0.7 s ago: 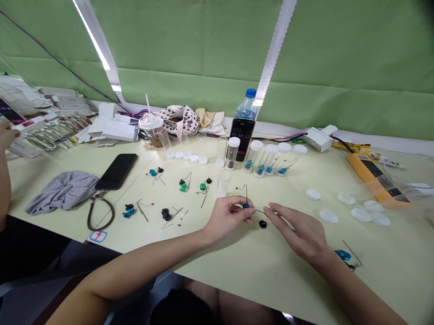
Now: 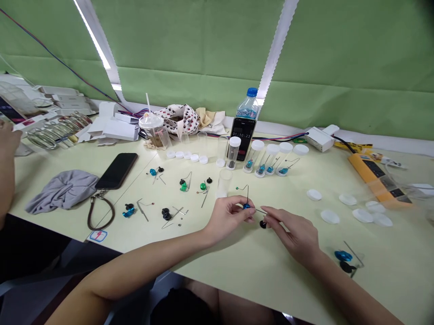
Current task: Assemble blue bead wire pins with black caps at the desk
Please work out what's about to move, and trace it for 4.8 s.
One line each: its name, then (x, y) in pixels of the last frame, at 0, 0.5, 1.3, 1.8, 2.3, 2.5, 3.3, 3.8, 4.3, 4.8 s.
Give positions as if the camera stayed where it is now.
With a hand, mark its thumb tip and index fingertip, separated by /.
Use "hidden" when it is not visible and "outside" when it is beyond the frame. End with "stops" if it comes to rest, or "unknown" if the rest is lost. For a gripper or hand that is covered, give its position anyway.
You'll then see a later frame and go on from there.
small metal hex key: (260, 211) (259, 211) (259, 211) (261, 213) (262, 215) (262, 213) (260, 209) (260, 210) (277, 197) (224, 175)
left hand: (258, 211)/(255, 210) (258, 211)/(255, 210) (260, 212)/(256, 213) (259, 215)/(257, 214) (260, 218)/(259, 214) (260, 216)/(257, 213) (259, 213)/(256, 207) (256, 215)/(256, 210) (255, 215)/(258, 213) (255, 219)/(258, 220)
right hand: (270, 218)/(260, 209) (268, 221)/(263, 212) (276, 221)/(263, 215) (274, 221)/(266, 217) (275, 219)/(267, 220) (275, 217)/(266, 216) (276, 214)/(264, 209) (273, 217)/(262, 212) (295, 202)/(282, 196) (240, 166)/(232, 173)

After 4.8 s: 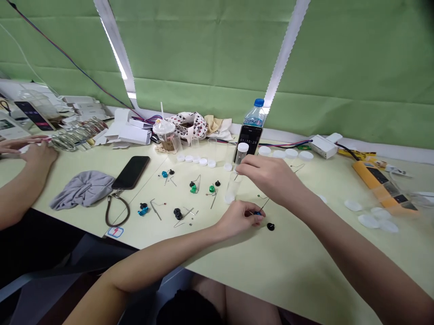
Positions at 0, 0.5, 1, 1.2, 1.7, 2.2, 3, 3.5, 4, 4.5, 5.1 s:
blue bead with bent wire pin: (257, 212) (257, 215) (262, 212) (262, 212) (263, 207) (263, 207) (259, 203) (258, 201) (259, 202) (260, 205) (258, 200)
black round cap: (271, 227) (271, 227) (271, 227) (271, 227) (271, 225) (280, 217) (251, 223) (255, 231) (257, 245) (261, 261) (270, 240)
clear plastic tube: (232, 188) (234, 186) (261, 190) (266, 188) stops
left hand: (264, 219)/(266, 220) (266, 221)/(267, 220) (271, 222)/(269, 217) (272, 223)/(268, 215) (269, 213)/(266, 205) (268, 210)/(265, 205) (263, 207)/(259, 202) (263, 205)/(258, 200) (264, 208)/(261, 200) (266, 210)/(262, 203) (263, 206)/(259, 199)
right hand: (252, 168)/(243, 175) (249, 179)/(241, 176) (278, 190)/(265, 184) (290, 194)/(283, 186) (275, 226)/(272, 227) (281, 218)/(280, 218) (262, 229)/(255, 217) (258, 232)/(254, 237) (271, 222)/(265, 225) (256, 262)/(248, 234) (271, 232)/(260, 231)

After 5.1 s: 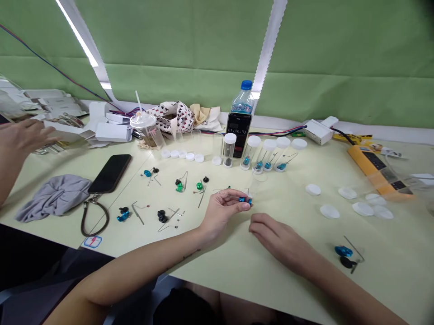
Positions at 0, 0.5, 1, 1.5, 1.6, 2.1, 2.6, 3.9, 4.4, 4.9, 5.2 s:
blue bead with bent wire pin: (245, 200) (251, 208) (252, 212) stops
black round cap: (258, 244) (266, 224) (262, 219) (261, 220) (262, 220) stops
left hand: (250, 206)/(246, 198) (256, 215)/(252, 206) (259, 221)/(255, 211) (261, 223)/(257, 212) (260, 224)/(257, 212) (260, 219)/(255, 208) (258, 217)/(253, 207) (259, 220)/(254, 210) stops
right hand: (260, 233)/(248, 232) (272, 227)/(271, 228) (269, 224)/(266, 227) (272, 223)/(265, 233) (273, 223)/(264, 233) (271, 221)/(264, 217) (271, 224)/(263, 217) (265, 224)/(264, 215) stops

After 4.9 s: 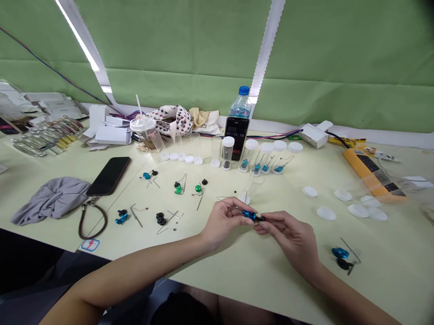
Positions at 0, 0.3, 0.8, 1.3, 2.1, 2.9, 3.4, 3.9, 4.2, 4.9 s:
right hand: (264, 225)/(262, 219) (264, 223)/(264, 218) (261, 224)/(262, 209) (264, 222)/(257, 216) stops

